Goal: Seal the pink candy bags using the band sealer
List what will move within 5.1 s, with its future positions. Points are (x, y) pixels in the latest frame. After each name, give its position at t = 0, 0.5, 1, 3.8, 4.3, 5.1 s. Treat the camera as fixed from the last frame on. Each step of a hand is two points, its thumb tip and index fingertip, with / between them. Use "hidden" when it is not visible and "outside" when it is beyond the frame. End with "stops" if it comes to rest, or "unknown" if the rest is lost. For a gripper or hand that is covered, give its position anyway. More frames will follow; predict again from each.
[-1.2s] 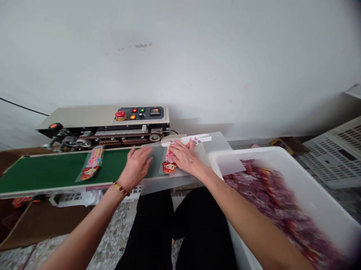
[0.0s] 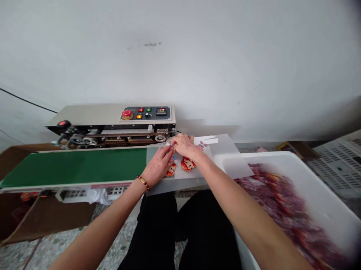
pink candy bag: (171, 161) (172, 161) (148, 159) hidden hidden hidden
stack of pink candy bags: hidden hidden hidden outside outside (205, 167)
left hand: (172, 160)/(176, 150) (172, 160)/(175, 150) (149, 157)/(151, 150) (191, 216)/(204, 205) outside/(308, 229) (206, 165)/(199, 160)
right hand: (176, 144)/(170, 145) (185, 141)/(177, 139) (186, 159)/(183, 150) outside outside (204, 161)/(200, 156)

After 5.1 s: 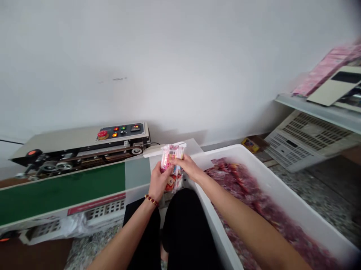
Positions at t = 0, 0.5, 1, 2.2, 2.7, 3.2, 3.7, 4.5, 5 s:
stack of pink candy bags: (173, 167) (165, 163) (161, 167) (161, 167) (160, 167) (159, 168) (164, 168) stops
pink candy bag: hidden hidden hidden hidden (144, 167) (139, 166) (85, 181) (85, 181) hidden
left hand: (173, 165)/(170, 163) (158, 163)/(157, 154) (152, 165)/(152, 157) (152, 168)/(151, 158) (147, 165)/(149, 159) (140, 168)/(142, 161) (149, 168)/(152, 159) (149, 174)/(152, 164) (149, 173)/(151, 163)
right hand: (169, 162)/(169, 159) (158, 156)/(169, 148) (158, 162)/(156, 157) (155, 161)/(155, 157) (155, 161)/(154, 158) (151, 165)/(148, 160) (156, 160)/(154, 157) (153, 156)/(149, 158) (156, 154)/(150, 157)

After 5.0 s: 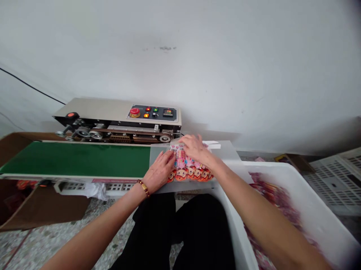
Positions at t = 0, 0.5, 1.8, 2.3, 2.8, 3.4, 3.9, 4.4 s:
stack of pink candy bags: (191, 165) (189, 164) (192, 166) (198, 166) (200, 167) (199, 165) (199, 168) (199, 168)
pink candy bag: (172, 165) (166, 161) (34, 151) hidden hidden hidden hidden hidden
pink candy bag: hidden (179, 162) (115, 154) (115, 154) hidden hidden hidden hidden
pink candy bag: hidden hidden (174, 159) (142, 150) (90, 154) (90, 154) hidden hidden
pink candy bag: hidden hidden hidden (180, 161) (166, 158) (102, 155) (102, 155) hidden
left hand: (173, 166)/(178, 156) (167, 158)/(171, 150) (165, 158)/(168, 150) (152, 156)/(154, 149) (166, 160)/(167, 148) (184, 163)/(186, 152) (180, 164)/(183, 152) (181, 164)/(184, 151)
right hand: (185, 147)/(177, 148) (188, 155)/(180, 155) (180, 152)/(175, 152) (185, 154)/(178, 152) (193, 156)/(191, 154) (199, 152)/(194, 152) (187, 143)/(180, 146) (184, 145)/(177, 145)

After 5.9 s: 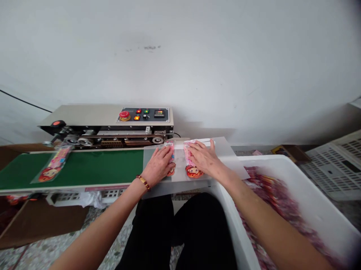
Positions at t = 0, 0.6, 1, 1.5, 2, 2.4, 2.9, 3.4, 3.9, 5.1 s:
pink candy bag: (170, 160) (117, 161) (117, 161) (117, 161) hidden hidden hidden hidden hidden hidden
pink candy bag: hidden (174, 160) (175, 161) (175, 162) (175, 162) (175, 163) (162, 161) (109, 162) (109, 162) hidden
pink candy bag: hidden hidden hidden hidden hidden hidden hidden (174, 160) (173, 163) (95, 162)
left hand: (172, 164)/(175, 151) (149, 159)/(152, 152) (177, 165)/(179, 153) (176, 166)/(178, 153) (175, 167)/(177, 154) (174, 167)/(176, 154) (163, 165)/(165, 153) (170, 160)/(172, 152) (174, 163)/(176, 152) (177, 164)/(179, 152)
right hand: (192, 153)/(186, 151) (175, 151)/(169, 148) (192, 152)/(186, 152) (182, 143)/(177, 145) (187, 145)/(178, 145) (186, 145)/(178, 146) (188, 156)/(180, 152) (181, 153)/(176, 151) (174, 144)/(170, 147) (178, 144)/(172, 144)

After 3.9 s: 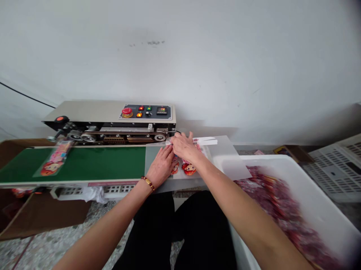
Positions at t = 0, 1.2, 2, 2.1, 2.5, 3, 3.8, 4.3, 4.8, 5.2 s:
pink candy bag: (174, 160) (98, 159) (98, 159) hidden hidden hidden hidden hidden hidden hidden
pink candy bag: hidden (176, 159) (176, 160) (176, 160) (173, 159) (148, 159) (64, 159) hidden hidden hidden
pink candy bag: hidden hidden hidden hidden hidden hidden (182, 155) (177, 158) (179, 157) (172, 160)
pink candy bag: hidden hidden hidden hidden hidden hidden (194, 158) (202, 168) stops
left hand: (175, 161)/(177, 150) (178, 162)/(181, 151) (178, 163)/(179, 151) (178, 163)/(179, 151) (175, 162)/(177, 151) (150, 163)/(153, 151) (185, 166)/(188, 152) (181, 162)/(174, 142) (172, 147)/(175, 147) (170, 144)/(171, 149)
right hand: (175, 142)/(171, 145) (179, 142)/(174, 142) (177, 141)/(171, 141) (177, 142)/(171, 143) (187, 140)/(181, 139) (187, 156)/(185, 152) (197, 150)/(192, 148) (187, 140)/(185, 143) (183, 137)/(183, 141) (184, 132)/(183, 134)

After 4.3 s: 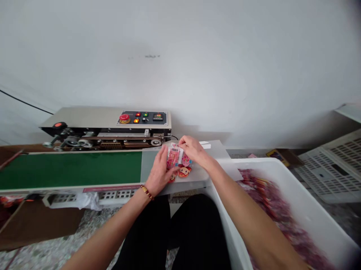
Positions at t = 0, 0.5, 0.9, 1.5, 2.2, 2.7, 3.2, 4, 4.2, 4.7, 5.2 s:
pink candy bag: (173, 161) (174, 160) (167, 163) (170, 166) (166, 176) (168, 179) (168, 178) (165, 179) (163, 180) (161, 183) (162, 172)
thin pink candy stick: hidden hidden hidden hidden hidden hidden hidden hidden hidden (171, 171) (200, 150)
left hand: (176, 165)/(169, 146) (168, 150)/(170, 151) (166, 148)/(167, 153) (168, 151)/(170, 154) (179, 164)/(176, 162) (178, 164)/(174, 165) (178, 162)/(174, 163) (176, 164)/(173, 166) (175, 166)/(173, 168) (175, 167)/(173, 170) (169, 156)/(166, 156)
right hand: (182, 144)/(180, 147) (178, 142)/(177, 145) (178, 137)/(178, 139) (178, 143)/(180, 148) (173, 155)/(177, 156) (177, 154)/(173, 156) (180, 152)/(176, 153) (179, 153)/(176, 158) (177, 151)/(179, 158) (176, 159)/(175, 162) (191, 134)/(194, 136)

